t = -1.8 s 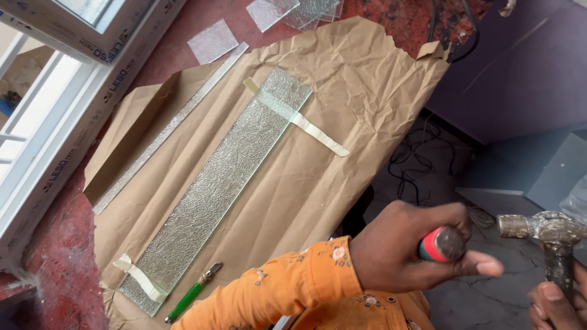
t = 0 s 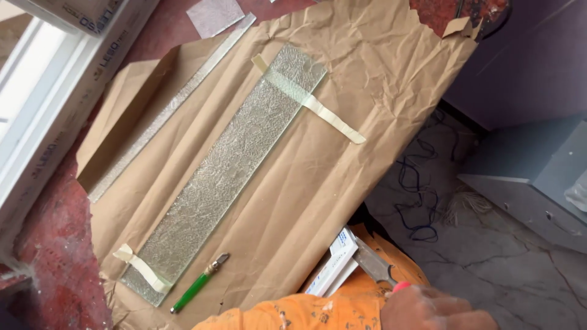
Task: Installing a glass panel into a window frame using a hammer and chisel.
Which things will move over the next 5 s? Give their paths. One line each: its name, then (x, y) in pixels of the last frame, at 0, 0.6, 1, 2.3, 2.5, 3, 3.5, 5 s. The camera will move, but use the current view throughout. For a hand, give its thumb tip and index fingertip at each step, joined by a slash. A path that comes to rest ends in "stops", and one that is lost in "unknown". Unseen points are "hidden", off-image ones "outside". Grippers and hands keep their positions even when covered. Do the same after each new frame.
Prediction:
claw hammer with dark handle: hidden hidden (561, 277) (362, 112) stops
chisel with red and green handle: (394, 284) (431, 166) (441, 281) (463, 152) (440, 168) (450, 212) (424, 224) (425, 210)
white window frame panel: (330, 270) (330, 270) (330, 270) outside outside outside outside outside
left hand: (468, 326)/outside (475, 178)/(433, 178) (510, 282)/(426, 250) (342, 329)/(308, 322) (332, 313)/(311, 313) (329, 301)/(302, 311) (332, 296)/(307, 309) (332, 294)/(307, 300)

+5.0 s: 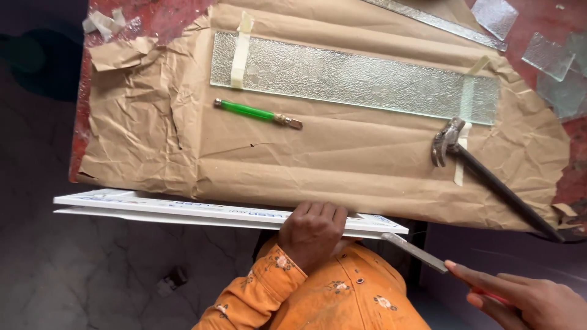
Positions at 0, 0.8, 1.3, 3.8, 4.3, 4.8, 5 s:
chisel with red and green handle: (463, 278) (459, 232) (551, 265) hidden hidden hidden (323, 245)
white window frame panel: (229, 215) (237, 218) (255, 217) (301, 226) (301, 220) (299, 231) (288, 223)
left hand: (347, 238)/(333, 219) (360, 231)/(338, 218) (368, 239)/(353, 220) (106, 254)/(97, 241) (148, 236)/(133, 220) (152, 235)/(124, 230) (150, 223)/(137, 226)
right hand: (470, 301)/(453, 263) (461, 251)/(432, 230) (553, 309)/(534, 274) unknown

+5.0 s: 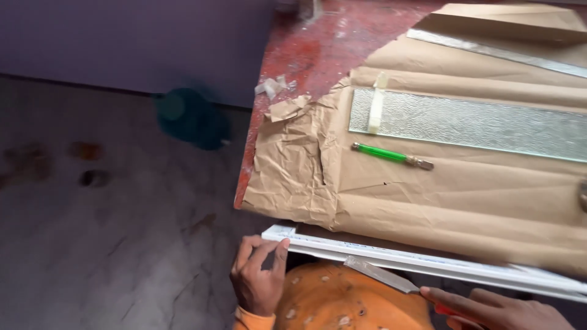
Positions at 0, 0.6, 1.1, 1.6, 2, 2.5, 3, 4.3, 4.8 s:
chisel with red and green handle: (431, 298) (424, 318) (405, 289) (409, 294) (450, 300) outside outside outside outside
white window frame panel: (422, 264) (389, 260) (390, 266) (389, 262) (380, 263) (388, 265) (387, 259) (429, 265) (424, 269)
left hand: (293, 245)/(281, 246) (289, 242)/(279, 220) (282, 253)/(274, 232) (279, 252)/(271, 229) (280, 252)/(273, 231) (277, 250)/(268, 227) (381, 271)/(398, 262) (362, 248)/(377, 243) unknown
right hand: (460, 328)/(437, 291) outside/(431, 315) (414, 306)/(408, 290) (422, 317)/(406, 285) (460, 321)/(440, 293) outside/(527, 328) outside outside outside

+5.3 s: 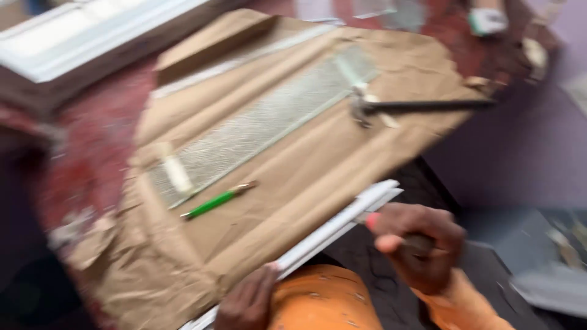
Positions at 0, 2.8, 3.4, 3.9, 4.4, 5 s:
chisel with red and green handle: (374, 222) (297, 291) (353, 249) (434, 187) (336, 135) (346, 130)
white window frame panel: (293, 257) (246, 283) (248, 270) (255, 266) (262, 277) (284, 263)
left hand: (265, 282)/(268, 263) outside outside (204, 328)/(190, 325) (236, 311)/(226, 313) (241, 310)/(232, 303)
right hand: (390, 248)/(400, 240) (307, 309)/(309, 307) unknown

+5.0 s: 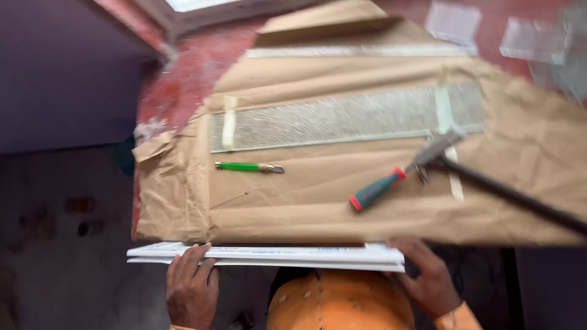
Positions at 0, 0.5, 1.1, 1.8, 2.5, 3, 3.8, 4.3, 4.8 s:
white window frame panel: (266, 256) (273, 279) (249, 299) (265, 309) (267, 305) (261, 308) (301, 240) (237, 250) (241, 258)
left hand: (217, 268)/(215, 257) (310, 311)/(311, 297) (310, 329)/(316, 312) outside/(325, 321) outside/(323, 318) (330, 325)/(318, 307) (318, 258)/(310, 241) (320, 275)/(314, 255) (322, 270)/(313, 265)
right hand: (393, 269)/(393, 243) (394, 283)/(385, 261) (381, 294)/(380, 281) (386, 304)/(386, 286) (389, 308)/(385, 288) (424, 285)/(420, 261) (399, 284)/(401, 265) (420, 243)/(425, 238) (421, 189)/(420, 179)

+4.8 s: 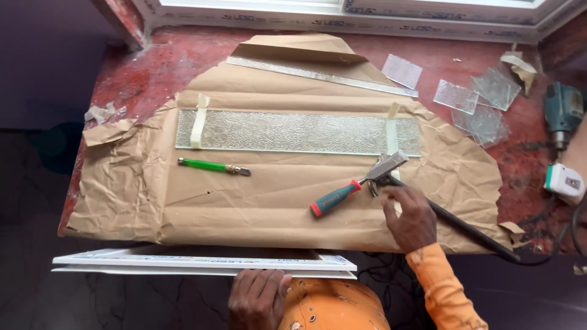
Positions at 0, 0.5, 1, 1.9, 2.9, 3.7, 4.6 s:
chisel with red and green handle: (357, 184) (357, 184) (341, 181) (391, 296) (468, 271) (382, 293) (443, 286)
left hand: (290, 278)/(280, 273) (289, 273)/(283, 275) (289, 270)/(283, 283) (293, 268)/(282, 276) (296, 269)/(281, 282) (293, 265)/(282, 277) (284, 262)/(272, 280)
right hand: (385, 204)/(385, 194) (395, 201)/(402, 186) (340, 195)/(330, 179) (434, 326)/(438, 324) (498, 288)/(488, 294) (433, 318)/(444, 323) (485, 285)/(500, 300)

